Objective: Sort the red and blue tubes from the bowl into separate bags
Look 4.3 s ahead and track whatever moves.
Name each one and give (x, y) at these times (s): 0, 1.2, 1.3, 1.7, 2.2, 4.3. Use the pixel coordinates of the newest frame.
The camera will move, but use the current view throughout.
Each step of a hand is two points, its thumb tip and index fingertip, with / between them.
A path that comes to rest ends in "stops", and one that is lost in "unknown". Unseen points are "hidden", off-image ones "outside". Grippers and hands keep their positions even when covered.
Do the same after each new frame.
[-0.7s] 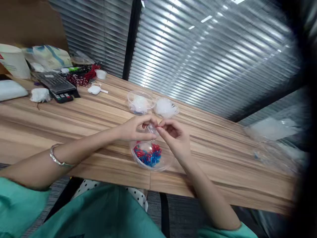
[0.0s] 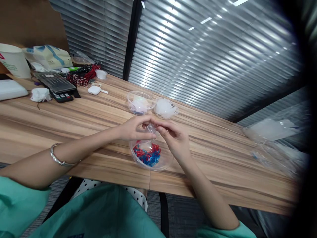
small clear plastic bag: (151, 130) (151, 134) (151, 134) (151, 137) (152, 130) (160, 124)
left hand: (156, 138)/(158, 129) (155, 140)/(157, 133) (154, 141)/(157, 133) (152, 145)/(156, 135) (152, 134)/(156, 120) unknown
right hand: (157, 128)/(155, 122) (168, 148)/(157, 154) unknown

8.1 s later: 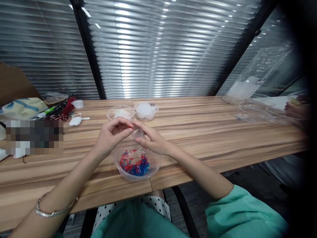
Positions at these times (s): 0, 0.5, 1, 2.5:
small red tube: (132, 127) (134, 131) (137, 133) hidden
left hand: (133, 129)/(131, 127) (133, 132)/(134, 131) (136, 136)/(136, 133) (131, 149)/(135, 154)
right hand: (135, 140)/(128, 122) (132, 147)/(130, 118) (133, 147)/(130, 120) (136, 132)/(134, 118)

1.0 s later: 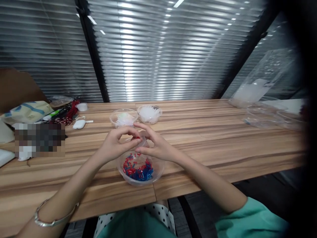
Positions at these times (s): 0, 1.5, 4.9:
small clear plastic bag: (143, 143) (143, 135) (141, 144)
left hand: (139, 141)/(139, 138) (134, 154)/(137, 160) (131, 190)/(151, 178)
right hand: (136, 153)/(133, 125) (138, 136)/(137, 122) (136, 152)/(132, 125)

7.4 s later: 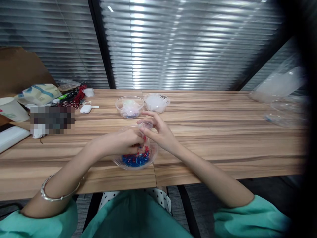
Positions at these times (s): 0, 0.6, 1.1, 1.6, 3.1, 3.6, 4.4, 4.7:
small clear plastic bag: (146, 126) (145, 128) (143, 128) (144, 128) (143, 133) (144, 134) (146, 128) (145, 129)
right hand: (141, 129)/(141, 114) (141, 130)/(140, 115) (140, 132)/(139, 117) (139, 132)/(138, 118) (137, 140)/(136, 117) (138, 139)/(137, 117) (142, 131)/(144, 114) (141, 131)/(143, 115)

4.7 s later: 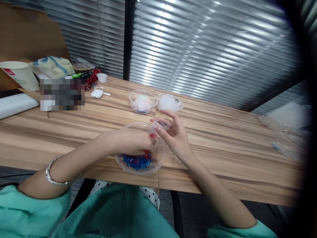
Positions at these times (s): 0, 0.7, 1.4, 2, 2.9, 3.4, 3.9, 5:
small clear plastic bag: (160, 127) (159, 126) (159, 126) (159, 126) (158, 127) (156, 134) stops
small red tube: hidden hidden hidden hidden (150, 148) (158, 125) (159, 126) hidden
left hand: (147, 149)/(156, 158) (145, 148)/(152, 158) (148, 149)/(151, 157) (146, 150)/(149, 156) (148, 150)/(150, 153) (155, 126)/(157, 125) (156, 126)/(163, 127) (157, 127)/(164, 131)
right hand: (156, 128)/(161, 112) (156, 128)/(160, 112) (155, 129)/(159, 112) (155, 129)/(158, 112) (155, 132)/(159, 112) (151, 141)/(157, 112) (149, 142)/(154, 113) (149, 143)/(153, 114)

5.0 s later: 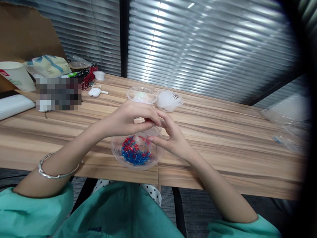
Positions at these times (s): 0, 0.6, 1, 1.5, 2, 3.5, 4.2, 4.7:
left hand: (155, 124)/(162, 128) (156, 126)/(163, 128) (154, 128)/(160, 129) (142, 141)/(146, 146) unknown

